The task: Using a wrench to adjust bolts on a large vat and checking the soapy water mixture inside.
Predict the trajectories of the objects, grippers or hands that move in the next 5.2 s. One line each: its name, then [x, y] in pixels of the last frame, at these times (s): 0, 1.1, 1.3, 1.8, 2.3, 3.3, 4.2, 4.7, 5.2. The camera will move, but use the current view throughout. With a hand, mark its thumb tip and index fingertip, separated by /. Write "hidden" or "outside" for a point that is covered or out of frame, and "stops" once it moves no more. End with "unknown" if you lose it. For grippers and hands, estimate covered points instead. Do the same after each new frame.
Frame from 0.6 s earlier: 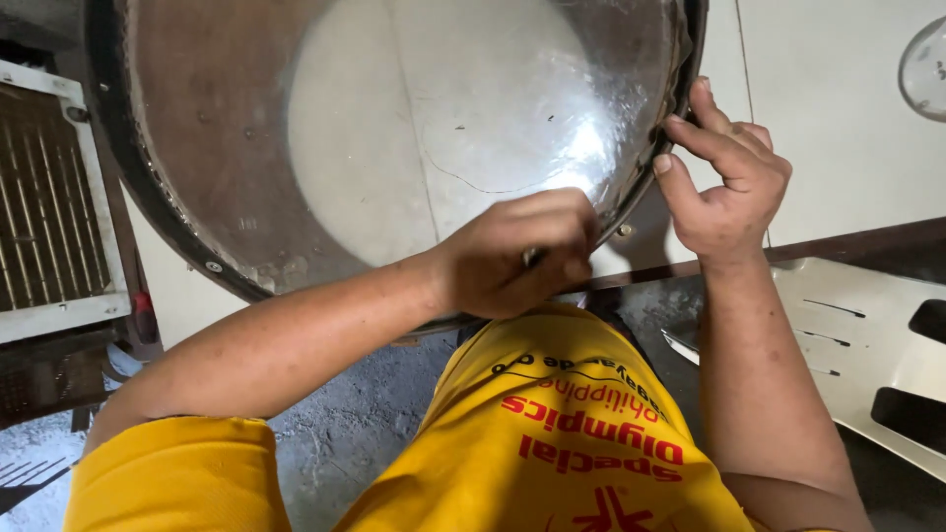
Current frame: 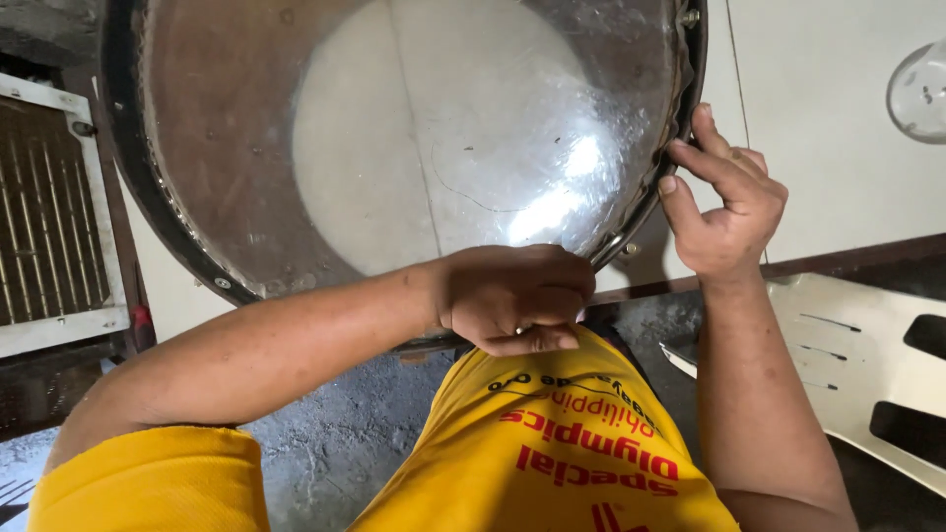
small metal wrench: [532, 318] [547, 320] [600, 274] [630, 200] [625, 168] [541, 303] [575, 271] [642, 164] [639, 206]
left hand: [577, 348]/[552, 328] [596, 319]/[568, 316] [651, 278]/[607, 289] [685, 188]/[628, 216] [678, 138]/[646, 183] [588, 311]/[567, 308] [624, 272]/[611, 289] [698, 95]/[675, 154] [679, 227]/[657, 238]

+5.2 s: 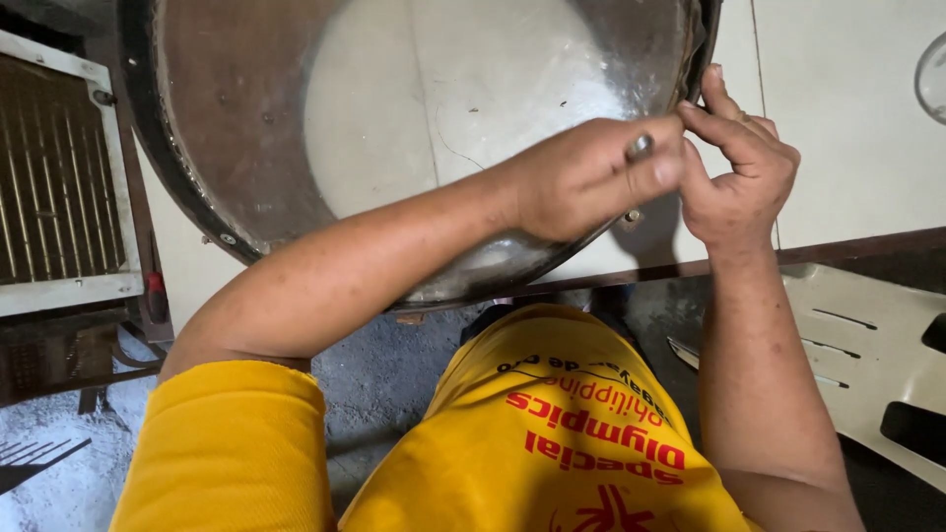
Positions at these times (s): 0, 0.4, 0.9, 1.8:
small metal wrench: [636, 154] [660, 106] [612, 181] [626, 175]
left hand: [674, 172]/[654, 191] [699, 65]/[702, 82] [596, 193]/[612, 195] [624, 187]/[607, 208]

